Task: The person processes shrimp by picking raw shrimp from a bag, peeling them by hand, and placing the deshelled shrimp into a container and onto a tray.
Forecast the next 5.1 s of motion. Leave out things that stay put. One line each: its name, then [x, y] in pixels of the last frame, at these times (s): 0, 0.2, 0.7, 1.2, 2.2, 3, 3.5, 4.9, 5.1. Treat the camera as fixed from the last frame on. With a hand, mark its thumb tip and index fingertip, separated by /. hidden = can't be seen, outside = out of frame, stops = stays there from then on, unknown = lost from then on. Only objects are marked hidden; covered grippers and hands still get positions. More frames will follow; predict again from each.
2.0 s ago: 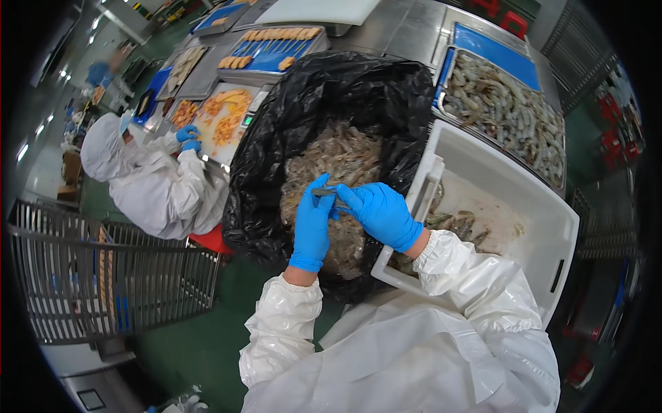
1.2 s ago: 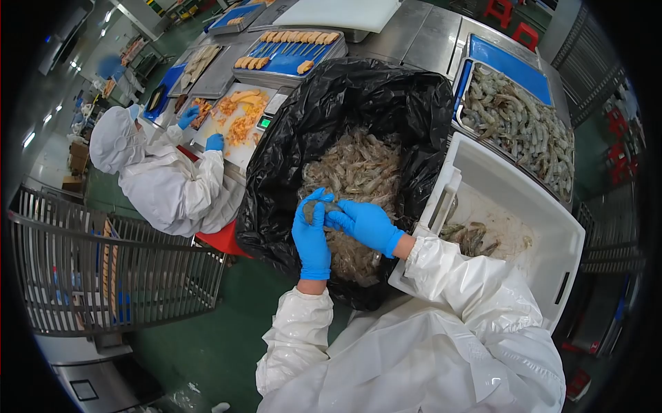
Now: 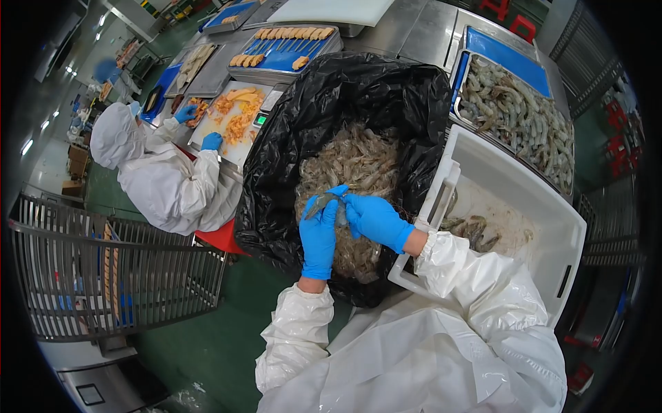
raw gray shrimp: [328, 198] [332, 202] [343, 206] [339, 200] [356, 220] [345, 200] [348, 204] [405, 183] [479, 135]
left hand: [335, 203]/[336, 195] [328, 200]/[332, 192] [338, 203]/[345, 197] [345, 200]/[346, 194] [344, 205]/[340, 203] [345, 203]/[352, 204] [336, 195]/[349, 189] [404, 172]/[409, 177] [474, 121]/[476, 125]
right hand: [347, 212]/[349, 211] [346, 209]/[345, 218] [352, 209]/[351, 212] [344, 217]/[358, 208] [354, 205]/[356, 202] [352, 215]/[359, 200] [355, 206]/[356, 207] [458, 194]/[460, 191] [462, 191]/[465, 184]

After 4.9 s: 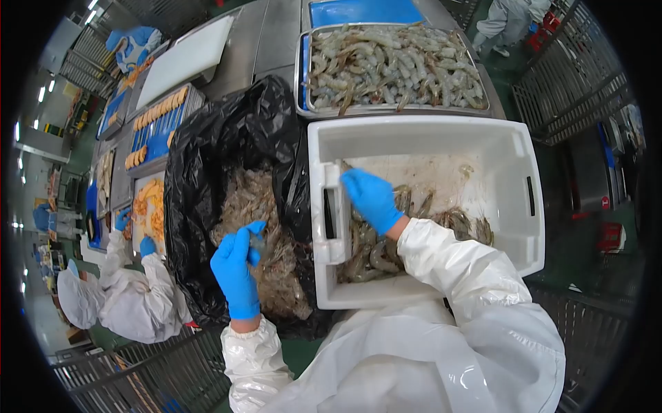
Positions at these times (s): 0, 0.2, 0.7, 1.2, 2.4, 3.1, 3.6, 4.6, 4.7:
raw gray shrimp: [257, 240] [309, 139] hidden hidden hidden hidden hidden hidden hidden
raw gray shrimp: hidden hidden [390, 179] [318, 187] [233, 281] [221, 276] [212, 280] [243, 278] [245, 276]
left hand: [247, 232]/[259, 230] [291, 132]/[303, 128] [378, 48]/[376, 46] [330, 200]/[317, 177] [219, 282]/[224, 268] [224, 279]/[220, 266] [207, 280]/[212, 266] [234, 274]/[240, 280] [236, 274]/[242, 278]
right hand: [345, 194]/[346, 188] [362, 176]/[362, 167] [388, 173]/[391, 172] [328, 173]/[323, 175] [241, 286]/[249, 288] [237, 280]/[242, 269] [243, 262]/[240, 255] [247, 278]/[253, 270] [249, 276]/[254, 269]

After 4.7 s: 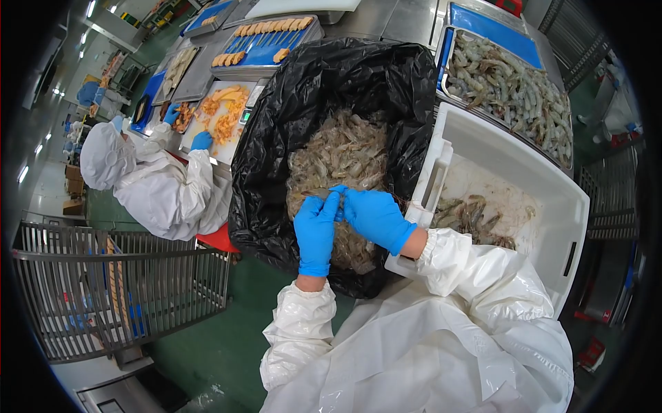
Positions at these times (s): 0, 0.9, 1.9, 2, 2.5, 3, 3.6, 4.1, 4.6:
raw gray shrimp: [340, 203] [344, 207] [344, 203] [346, 206] [353, 217] [338, 200] [311, 187] [346, 168] [518, 75]
left hand: [335, 196]/[337, 203] [333, 201]/[338, 199] [337, 195]/[341, 205] [341, 197]/[340, 207] [344, 200]/[348, 204] [328, 196]/[334, 199] [305, 188]/[310, 182] [337, 163]/[342, 159] [513, 71]/[513, 73]
right hand: [344, 204]/[350, 200] [351, 214]/[349, 210] [351, 208]/[357, 201] [348, 209]/[356, 203] [351, 202]/[360, 203] [340, 204]/[342, 196] [342, 223]/[337, 215] [376, 235]/[358, 213] [500, 228]/[499, 225]

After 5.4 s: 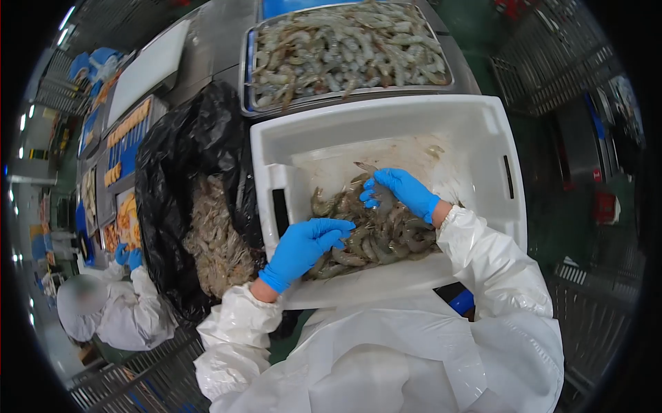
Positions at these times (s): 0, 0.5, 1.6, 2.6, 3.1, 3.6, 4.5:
raw gray shrimp: [382, 192] [219, 259] [208, 288] [202, 289] [202, 292] [205, 294] [211, 287]
left hand: [338, 231]/[347, 222] [222, 256]/[231, 252] [198, 285]/[205, 276] [203, 292]/[204, 280] [198, 295]/[197, 283] [195, 295]/[197, 282] [202, 291]/[211, 294]
right hand: [376, 175]/[367, 187] [201, 247]/[197, 242] [217, 295]/[225, 291] [217, 291]/[218, 289] [221, 292]/[220, 286] [214, 292]/[214, 286] [217, 291]/[208, 279]

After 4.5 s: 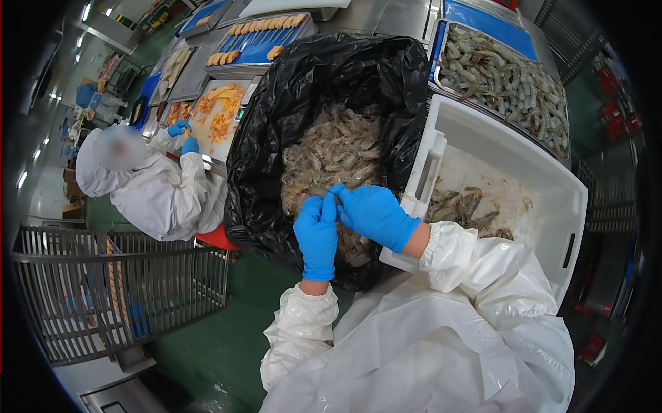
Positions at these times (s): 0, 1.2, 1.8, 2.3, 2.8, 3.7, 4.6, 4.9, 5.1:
raw gray shrimp: [337, 201] [339, 200] [337, 214] [305, 201] [305, 195] [521, 53] hidden hidden hidden
raw gray shrimp: hidden hidden hidden hidden hidden hidden [408, 152] [338, 194] [322, 195]
left hand: [329, 199]/[332, 209] [324, 195]/[335, 199] [322, 208]/[329, 198] [291, 197]/[299, 186] [293, 192]/[298, 194] [510, 42]/[510, 48] [408, 177]/[408, 161] [322, 185]/[331, 170] [311, 191]/[314, 178]
right hand: [341, 209]/[337, 192] [341, 210]/[346, 198] [336, 211]/[328, 219] [339, 233]/[339, 227] [332, 208]/[337, 202] [462, 190]/[460, 188] [429, 152]/[413, 173] [348, 183]/[342, 210] [322, 200]/[324, 210]

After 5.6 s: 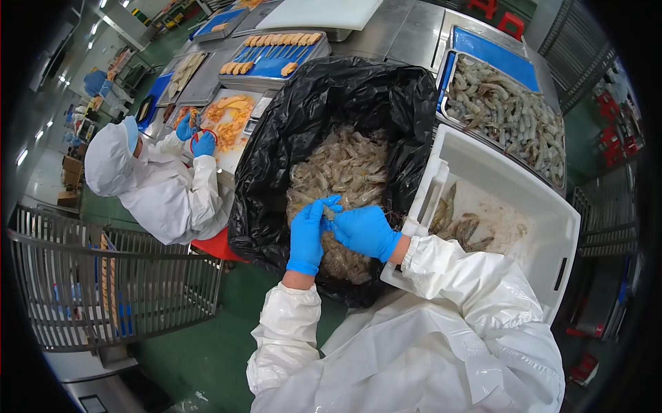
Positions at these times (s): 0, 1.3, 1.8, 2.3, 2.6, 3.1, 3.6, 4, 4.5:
raw gray shrimp: [329, 213] [382, 204] hidden hidden hidden hidden hidden [353, 194] [347, 207]
left hand: [316, 201]/[330, 199] [382, 198]/[378, 194] unknown
right hand: [337, 226]/[345, 228] [383, 205]/[374, 216] unknown

